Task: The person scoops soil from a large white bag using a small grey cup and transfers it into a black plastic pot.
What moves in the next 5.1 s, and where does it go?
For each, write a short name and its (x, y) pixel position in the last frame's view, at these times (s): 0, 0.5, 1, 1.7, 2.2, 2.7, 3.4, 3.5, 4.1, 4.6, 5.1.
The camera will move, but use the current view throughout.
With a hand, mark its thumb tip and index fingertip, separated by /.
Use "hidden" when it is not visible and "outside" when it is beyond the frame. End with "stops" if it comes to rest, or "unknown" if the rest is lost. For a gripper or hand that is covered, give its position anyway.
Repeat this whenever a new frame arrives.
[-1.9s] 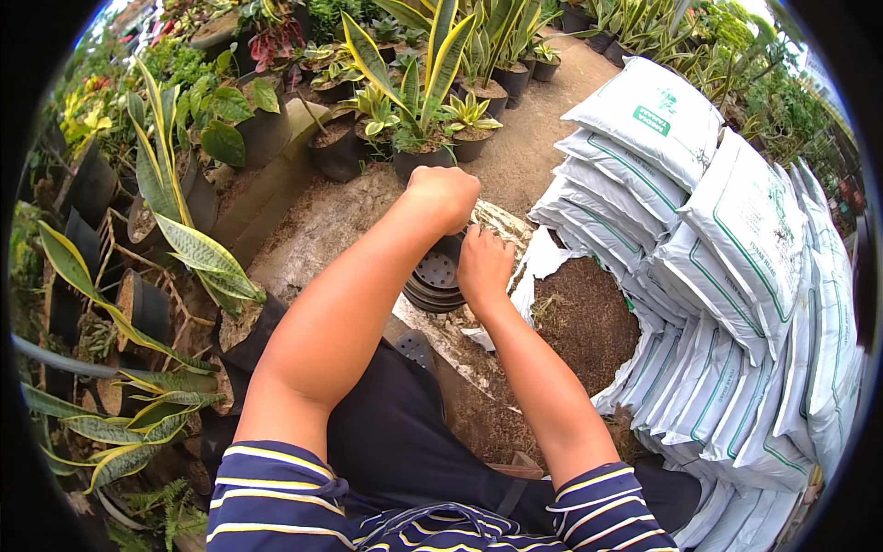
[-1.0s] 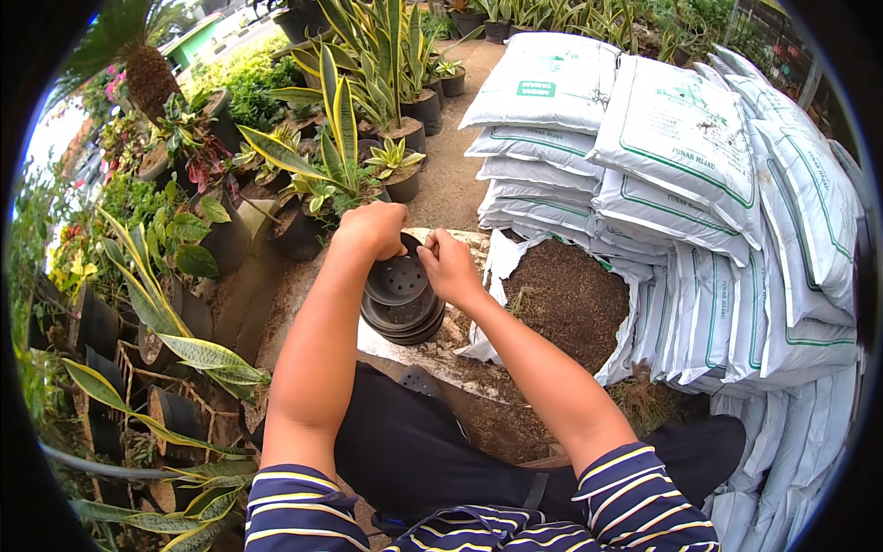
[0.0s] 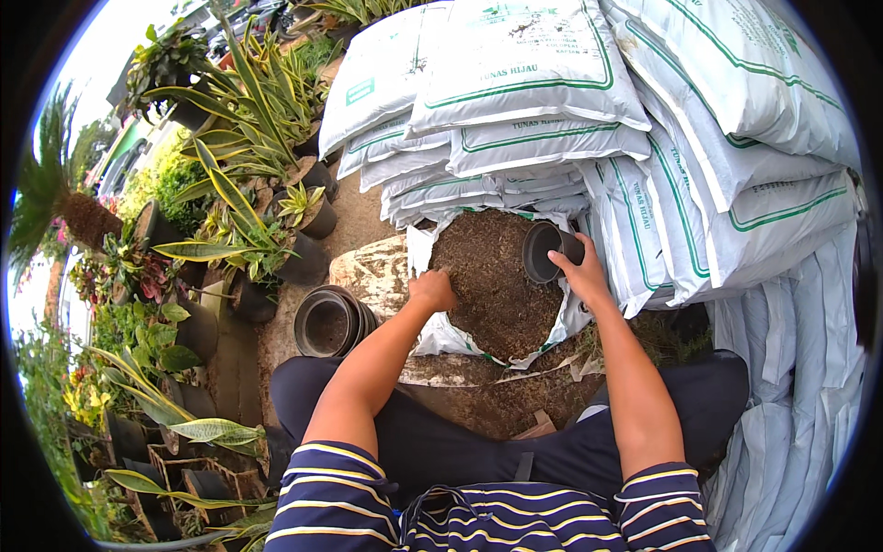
small dark grey plastic pot: (550, 253) (563, 243) (548, 254) (540, 233) (572, 242) (569, 244) (516, 241) (514, 242) (516, 246) (530, 243) (519, 251)
left hand: (449, 297)/(441, 284) (531, 318)/(549, 303) (435, 303)/(430, 290) (487, 274)/(488, 246) (517, 274)/(521, 252) (528, 277)/(524, 260) (456, 294)/(443, 279) (457, 292)/(446, 279) (467, 279)/(460, 264) (453, 288)/(448, 270) (469, 284)/(469, 264)
right hand: (550, 255)/(578, 235) (552, 254)/(589, 216) (531, 273)/(556, 236) (534, 261)/(553, 208) (556, 266)/(590, 224) (553, 264)/(588, 226) (523, 271)/(524, 218) (523, 271)/(521, 217) (511, 256)/(529, 214) (524, 271)/(534, 228) (511, 279)/(519, 236)

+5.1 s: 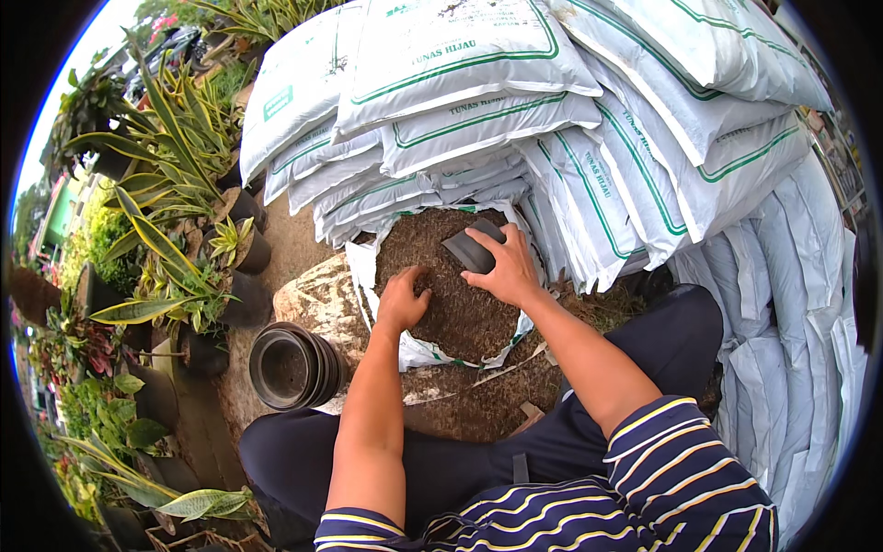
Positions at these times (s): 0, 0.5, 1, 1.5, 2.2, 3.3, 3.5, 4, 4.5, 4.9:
small dark grey plastic pot: (475, 246) (504, 227) (463, 232) (454, 263) (505, 237) (476, 229) (512, 231) (459, 240) (477, 219) (441, 239)
left hand: (427, 290)/(423, 269) (411, 296)/(412, 277) (403, 315)/(390, 319) (392, 316)/(387, 320) (416, 288)/(397, 270) (397, 320)/(372, 307) (402, 315)/(381, 299) (413, 291)/(398, 279) (442, 299)/(424, 270) (435, 279)/(409, 257)
right hand: (471, 276)/(471, 230) (491, 254)/(498, 213) (476, 264)/(458, 219) (466, 294)/(444, 261) (497, 264)/(500, 221) (488, 258)/(480, 208) (505, 256)/(514, 212) (480, 266)/(461, 221) (476, 243)/(476, 204) (459, 267)/(435, 225)

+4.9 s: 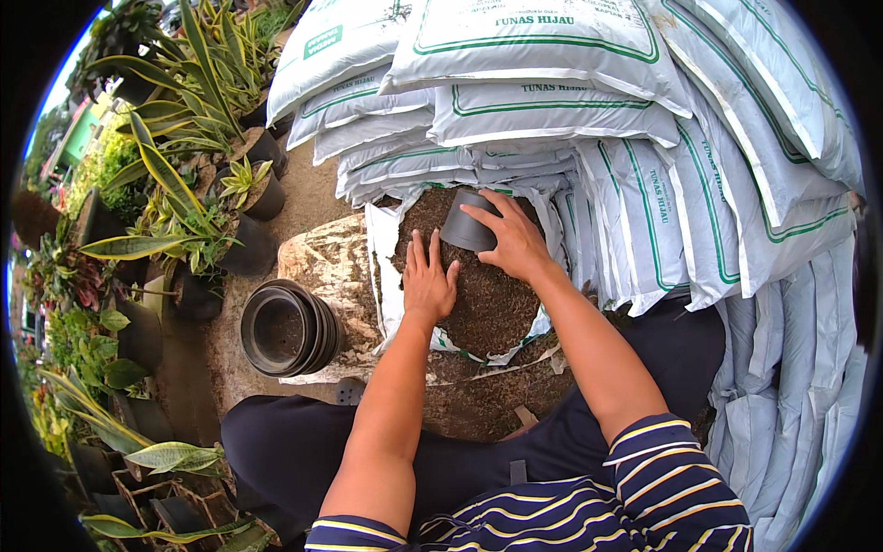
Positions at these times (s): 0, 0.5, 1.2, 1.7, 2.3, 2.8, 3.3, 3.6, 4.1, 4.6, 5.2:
small dark grey plastic pot: (470, 221) (519, 223) (536, 194) (483, 213) (504, 217) (498, 198) (511, 216) (480, 212) (525, 207) (484, 215) (508, 223)
left hand: (453, 261)/(430, 232) (462, 269)/(437, 239) (475, 263)/(450, 242) (453, 261)/(435, 249) (453, 267)/(436, 247) (448, 264)/(429, 246) (451, 261)/(437, 247) (448, 259)/(433, 242) (450, 262)/(439, 242) (440, 249)/(428, 247) (440, 253)/(435, 245)
right hand: (483, 254)/(467, 205) (514, 249)/(528, 209) (530, 215)/(547, 175) (493, 242)/(487, 188) (499, 247)/(506, 199) (506, 234)/(507, 172) (508, 242)/(519, 195) (497, 244)/(487, 185) (526, 235)/(536, 186) (494, 250)/(487, 195) (503, 254)/(517, 206)

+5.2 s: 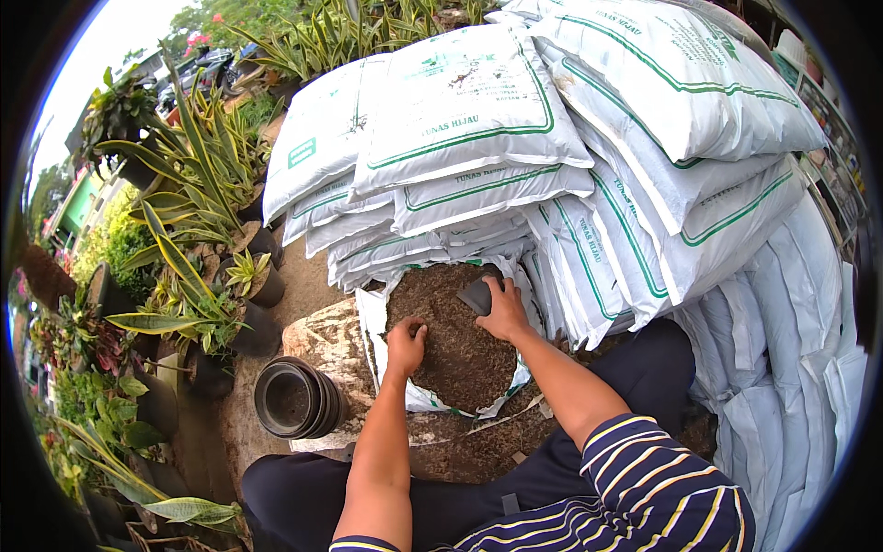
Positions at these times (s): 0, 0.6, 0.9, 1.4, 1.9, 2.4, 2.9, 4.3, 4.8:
small dark grey plastic pot: (481, 293) (471, 331) (477, 302) (502, 288) (457, 291) (470, 309) (503, 272) (475, 298) (493, 283)
left hand: (425, 327)/(421, 321) (426, 326)/(424, 316) (428, 326)/(419, 318) (444, 341)/(421, 317) (452, 336)/(425, 312) (434, 333)/(421, 318) (424, 338)/(414, 331) (429, 330)/(425, 322) (432, 338)/(424, 320)
right hand: (481, 320)/(488, 276) (482, 356)/(463, 316) (483, 319)/(476, 281) (495, 312)/(497, 272) (475, 319)/(451, 280) (470, 335)/(465, 296) (496, 296)/(497, 261) (475, 321)/(467, 286) (489, 307)/(489, 273)

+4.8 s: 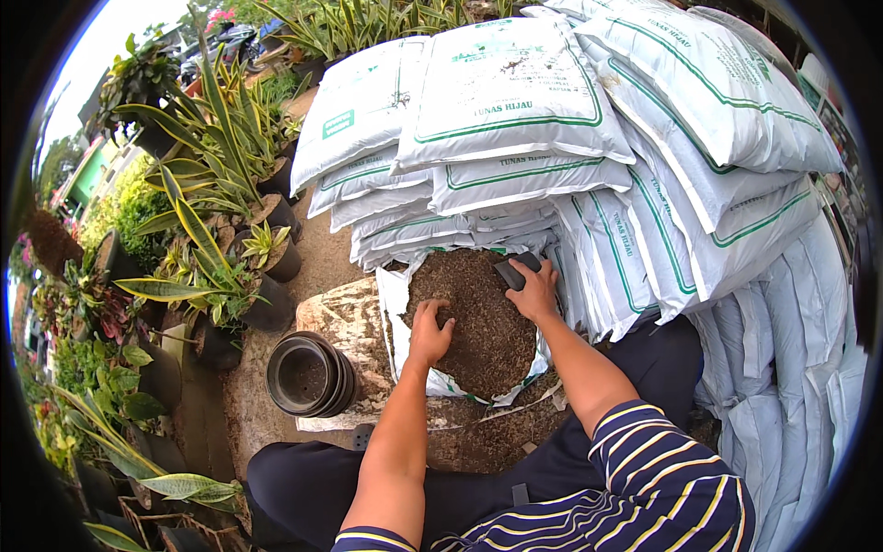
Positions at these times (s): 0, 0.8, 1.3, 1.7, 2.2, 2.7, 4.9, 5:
small dark grey plastic pot: (517, 270) (534, 254) (489, 276) (487, 295) (518, 252) (497, 280) (521, 335) (521, 314)
left hand: (453, 321)/(446, 303) (486, 312)/(469, 286) (435, 311)/(429, 294) (439, 314)/(440, 300) (435, 324)/(437, 312) (441, 321)/(443, 311) stops
right hand: (511, 294)/(514, 261) (525, 278)/(529, 244) (498, 303)/(485, 267) (488, 317)/(483, 281) (511, 273)/(517, 241) (505, 303)/(497, 267) (519, 295)/(538, 307) (508, 285)/(536, 286)

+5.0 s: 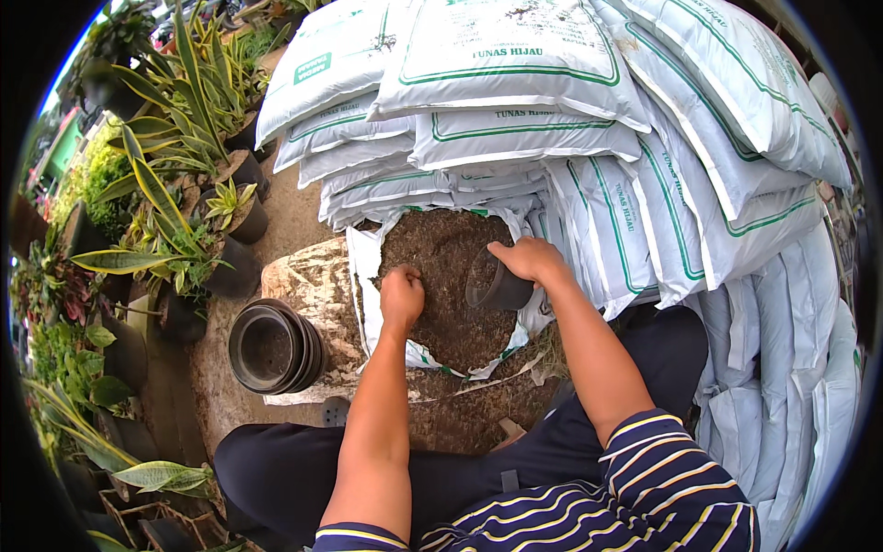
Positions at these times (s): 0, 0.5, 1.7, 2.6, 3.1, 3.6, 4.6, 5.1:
small dark grey plastic pot: (501, 282) (484, 244) (459, 280) (527, 346) (517, 387) (514, 384) (525, 398) (525, 398)
left hand: (411, 281)/(413, 275) (402, 284)/(404, 277) (401, 290)/(396, 272) (437, 343)/(435, 336) (443, 371)/(421, 373) (446, 369)/(450, 378) stops
right hand: (489, 250)/(518, 252) (482, 272)/(484, 234) (464, 313)/(450, 273) (519, 323)/(549, 327) (505, 369)/(523, 365) (508, 365)/(519, 356) (478, 372)/(477, 366) (461, 357)/(453, 357)

